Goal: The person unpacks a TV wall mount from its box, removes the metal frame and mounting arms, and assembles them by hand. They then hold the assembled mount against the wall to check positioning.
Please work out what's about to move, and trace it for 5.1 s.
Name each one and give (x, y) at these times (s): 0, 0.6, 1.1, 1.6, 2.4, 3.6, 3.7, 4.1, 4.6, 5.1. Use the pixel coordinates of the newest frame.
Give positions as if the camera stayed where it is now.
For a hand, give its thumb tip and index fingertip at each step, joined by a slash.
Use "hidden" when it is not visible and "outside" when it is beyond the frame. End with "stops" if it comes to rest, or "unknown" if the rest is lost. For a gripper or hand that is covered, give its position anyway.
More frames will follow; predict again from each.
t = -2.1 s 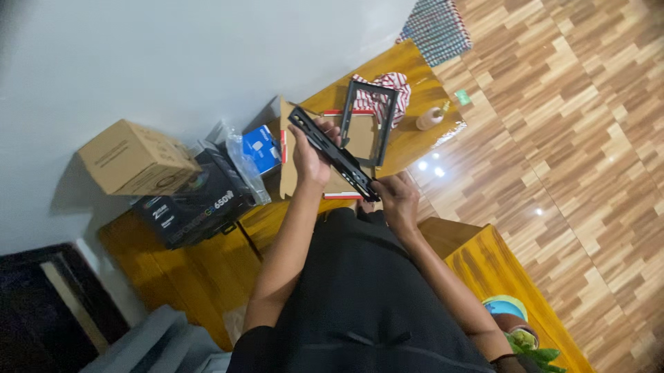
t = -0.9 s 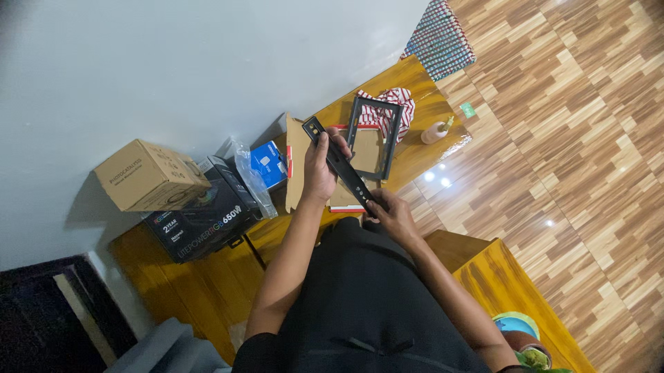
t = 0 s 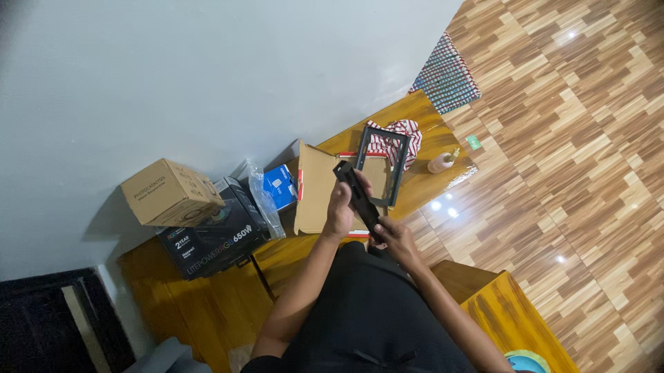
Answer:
black slotted mounting arm: (359, 200) (355, 191) (323, 203) (326, 215) (353, 195) (347, 196) (347, 196) (347, 196) (346, 198) (353, 186)
black slotted mounting arm: (362, 199) (358, 192) (329, 206) (387, 192) (401, 179) (360, 181) (361, 181) (364, 184) (364, 185) (358, 173)
left hand: (342, 183)/(359, 175) (351, 172)/(349, 172) (338, 216)/(341, 212) (320, 210)/(327, 203) (343, 187)/(358, 179) (366, 199)/(357, 192) (367, 199)/(357, 191) (366, 197)/(357, 186) (364, 195)/(354, 183) (363, 176)/(354, 167)
right hand: (376, 225)/(372, 228) (374, 226)/(375, 213) (349, 234)/(354, 225) (393, 203)/(383, 207) (417, 190)/(402, 194) (372, 215)/(370, 206) (372, 215)/(371, 208) (377, 214)/(375, 209) (379, 217)/(376, 214) (398, 177)/(387, 177)

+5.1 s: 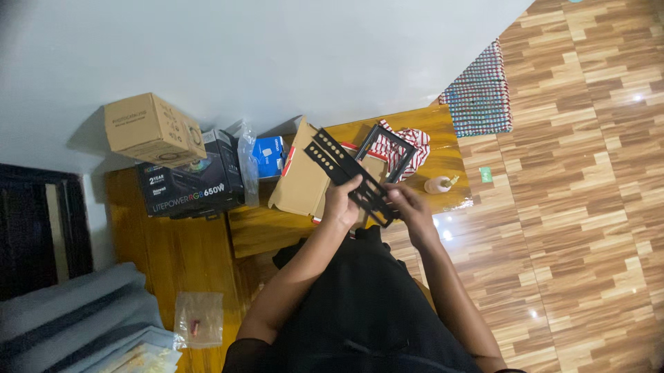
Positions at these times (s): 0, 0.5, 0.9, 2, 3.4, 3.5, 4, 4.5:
black slotted mounting arm: (345, 184) (352, 176) (394, 183) (374, 124) (379, 104) (376, 104) (347, 93) (352, 104)
black slotted mounting arm: (356, 173) (360, 161) (404, 174) (390, 126) (415, 118) (410, 112) (385, 99) (394, 105)
left hand: (360, 178)/(355, 165) (370, 168)/(363, 153) (366, 211)/(373, 206) (386, 165)/(388, 157) (386, 156)/(390, 144) (390, 162)/(389, 145) (378, 146)/(369, 141) (382, 154)/(372, 150)
right hand: (393, 192)/(383, 187) (415, 178)/(407, 180) (421, 160)/(421, 159) (405, 150)/(410, 130) (398, 157)/(396, 146) (396, 153)/(397, 144) (402, 160)/(400, 145) (388, 177)/(385, 168)

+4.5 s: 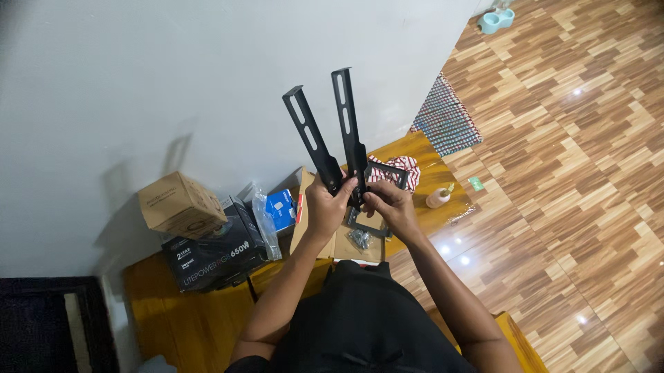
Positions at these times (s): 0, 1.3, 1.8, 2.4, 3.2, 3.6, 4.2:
black slotted mounting arm: (316, 147) (300, 202) (296, 242) (304, 250) (264, 209) (298, 200) (294, 197)
black slotted mounting arm: (351, 138) (315, 193) (309, 239) (316, 241) (284, 202) (319, 190) (317, 184)
black rectangular wall mount frame: (377, 200) (377, 200) (373, 189) (371, 189) (375, 187) (317, 231) (305, 242)
left hand: (354, 178)/(345, 178) (327, 219)/(323, 217) (322, 250)/(318, 250) (333, 252)/(330, 252) (296, 227)/(291, 223) (322, 219)/(322, 213) (328, 218)/(329, 207)
right hand: (367, 197)/(363, 190) (346, 234)/(345, 220) (389, 179)/(390, 168) (380, 158)/(383, 159) (437, 152)/(431, 163) (383, 186)/(379, 193) (371, 195)/(366, 205)

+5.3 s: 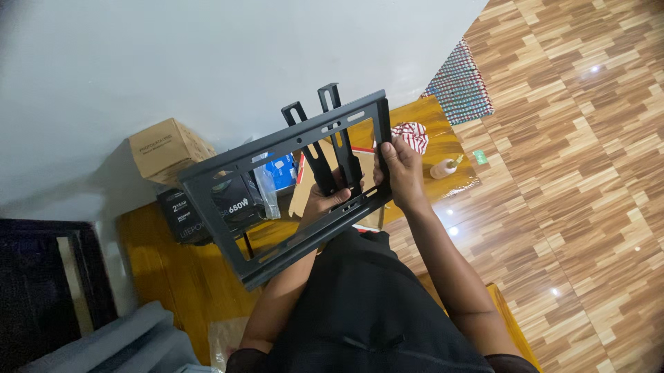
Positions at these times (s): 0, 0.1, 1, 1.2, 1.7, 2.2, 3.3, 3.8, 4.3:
black slotted mounting arm: (314, 157) (314, 158) (296, 156) (300, 160) (309, 162) (308, 156) (316, 188) (263, 220) (233, 257)
black slotted mounting arm: (342, 145) (342, 145) (324, 144) (326, 149) (335, 152) (335, 146) (336, 182) (283, 209) (252, 241)
black rectangular wall mount frame: (294, 189) (290, 190) (310, 182) (324, 186) (327, 185) (324, 181) (304, 228) (264, 269) (228, 308)
left hand: (349, 190)/(354, 177) (349, 189)/(354, 176) (331, 189)/(332, 171) (330, 191)/(331, 178) (335, 192)/(339, 175) (336, 191)/(343, 172) (338, 211)/(342, 198) (300, 240)/(304, 225) (276, 272)/(276, 257)
right hand: (386, 143)/(379, 153) (383, 144)/(375, 154) (391, 141)/(385, 149) (398, 144)/(393, 153) (402, 148)/(396, 158) (402, 145)/(396, 155) (369, 199)/(368, 194) (392, 206)/(401, 184) (349, 188)/(350, 177)

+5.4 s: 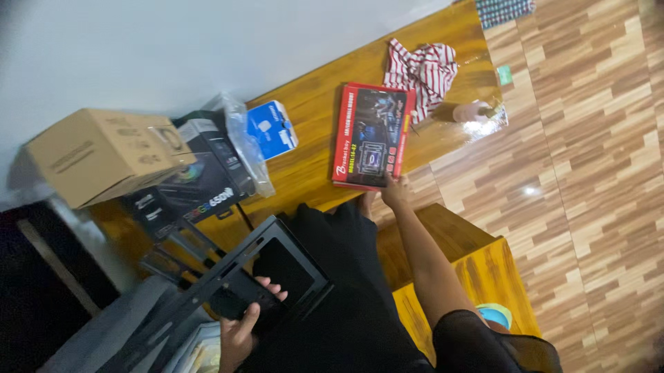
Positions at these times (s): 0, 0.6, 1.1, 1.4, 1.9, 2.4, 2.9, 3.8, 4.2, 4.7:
black slotted mounting arm: (202, 289) (246, 286) (252, 287) (249, 280) (302, 228) (335, 205) (354, 174) (323, 207) (336, 210) (298, 213)
black slotted mounting arm: (230, 273) (275, 267) (277, 268) (271, 262) (325, 216) (359, 198) (380, 171) (347, 202) (359, 204) (319, 206)
black rectangular wall mount frame: (216, 316) (248, 323) (256, 324) (252, 325) (307, 272) (344, 242) (461, 146) (449, 139) (432, 140) (444, 119)
red cardboard wall mount box: (371, 137) (372, 136) (362, 134) (350, 135) (371, 146) stops
left hand: (258, 300)/(260, 281) (301, 300)/(304, 280) (306, 299)/(309, 282) (300, 295)/(303, 276) (336, 254)/(342, 239) (360, 240)/(369, 225) (369, 209)/(367, 194) (348, 228)/(351, 213) (356, 230)/(359, 216) (323, 234)/(326, 215)
right hand: (381, 181)/(384, 165) (387, 179)/(402, 168) (360, 188)/(360, 184) (352, 191)/(357, 189) (403, 227)/(370, 219) (433, 220)/(419, 233) (561, 199)/(532, 206) (540, 188)/(516, 196) (520, 187)/(500, 196) (513, 176)/(499, 184)

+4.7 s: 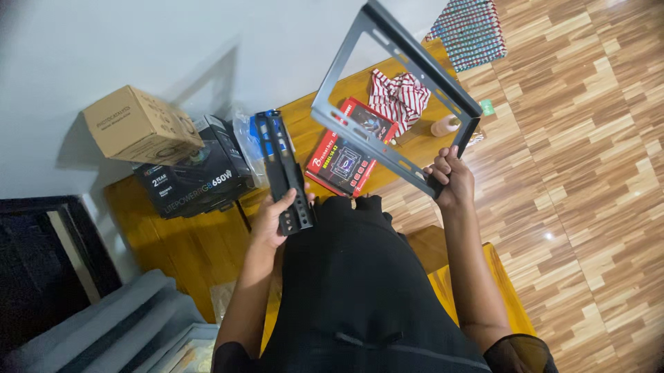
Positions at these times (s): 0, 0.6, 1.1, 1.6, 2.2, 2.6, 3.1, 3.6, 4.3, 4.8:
black slotted mounting arm: (274, 174) (296, 172) (293, 150) (262, 169) (255, 210) (266, 241) (272, 249) (275, 248) (258, 180) (228, 148)
black slotted mounting arm: (292, 169) (309, 169) (308, 148) (276, 167) (271, 204) (280, 238) (287, 244) (291, 242) (272, 174) (238, 149)
black rectangular wall mount frame: (395, 102) (383, 123) (354, 122) (253, 160) (285, 204) (289, 230) (296, 236) (299, 234) (294, 191) (271, 164)
red cardboard wall mount box: (351, 148) (351, 148) (351, 148) (351, 148) (351, 148) (336, 153) (338, 154) (337, 148) stops
left hand: (294, 190)/(299, 180) (323, 185)/(322, 169) (335, 172)/(334, 163) (293, 190)/(291, 180) (296, 224)/(295, 218) (308, 253)/(308, 248) (313, 257)/(314, 253) (313, 258)/(312, 252) (282, 200)/(286, 188) (250, 185)/(262, 179)
right hand: (458, 146)/(446, 153) (435, 165)/(424, 170) (405, 170)/(399, 174) (322, 210)/(316, 214) (354, 190)/(353, 195) (352, 181)/(354, 186) (350, 185)/(347, 190) (347, 190)/(344, 197) (337, 204)/(335, 201) (344, 209)/(345, 203)

